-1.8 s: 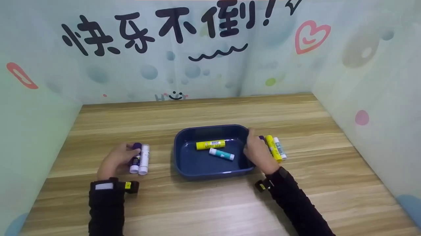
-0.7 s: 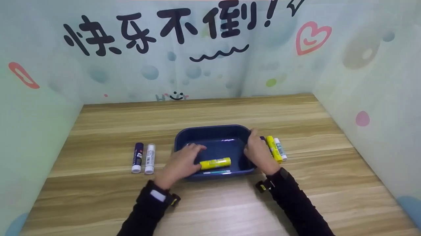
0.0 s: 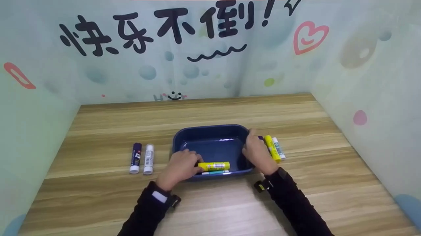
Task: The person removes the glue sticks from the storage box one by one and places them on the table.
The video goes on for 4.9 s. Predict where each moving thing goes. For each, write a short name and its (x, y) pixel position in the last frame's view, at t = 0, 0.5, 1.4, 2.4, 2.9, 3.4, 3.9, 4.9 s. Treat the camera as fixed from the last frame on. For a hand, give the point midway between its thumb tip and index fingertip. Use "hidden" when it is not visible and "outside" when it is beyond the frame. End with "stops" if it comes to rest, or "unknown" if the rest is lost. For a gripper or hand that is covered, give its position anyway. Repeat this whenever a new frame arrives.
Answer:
yellow glue stick: (214, 167) (212, 158) (193, 144) (123, 149) (126, 156) (129, 158) stops
left hand: (202, 162) (203, 152) (185, 129) (122, 124) (122, 140) (129, 144) (131, 143) (196, 150)

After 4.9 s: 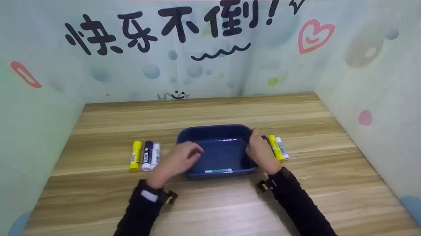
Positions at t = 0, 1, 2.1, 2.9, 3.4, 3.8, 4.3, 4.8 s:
teal and white glue stick: (218, 171) hidden (204, 159) (145, 142) (123, 155) (128, 157) (131, 157) (131, 162)
left hand: (199, 149) (217, 163) (205, 152) (145, 131) (124, 146) (126, 147) (128, 147) (135, 138)

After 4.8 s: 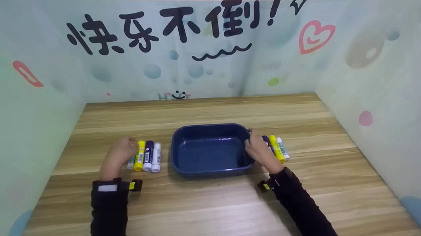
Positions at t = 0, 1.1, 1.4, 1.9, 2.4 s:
dark blue storage box: (212, 150) (212, 142) (212, 138) (212, 132) (212, 129)
left hand: (136, 138) (175, 139) (173, 134) (175, 131) (175, 129)

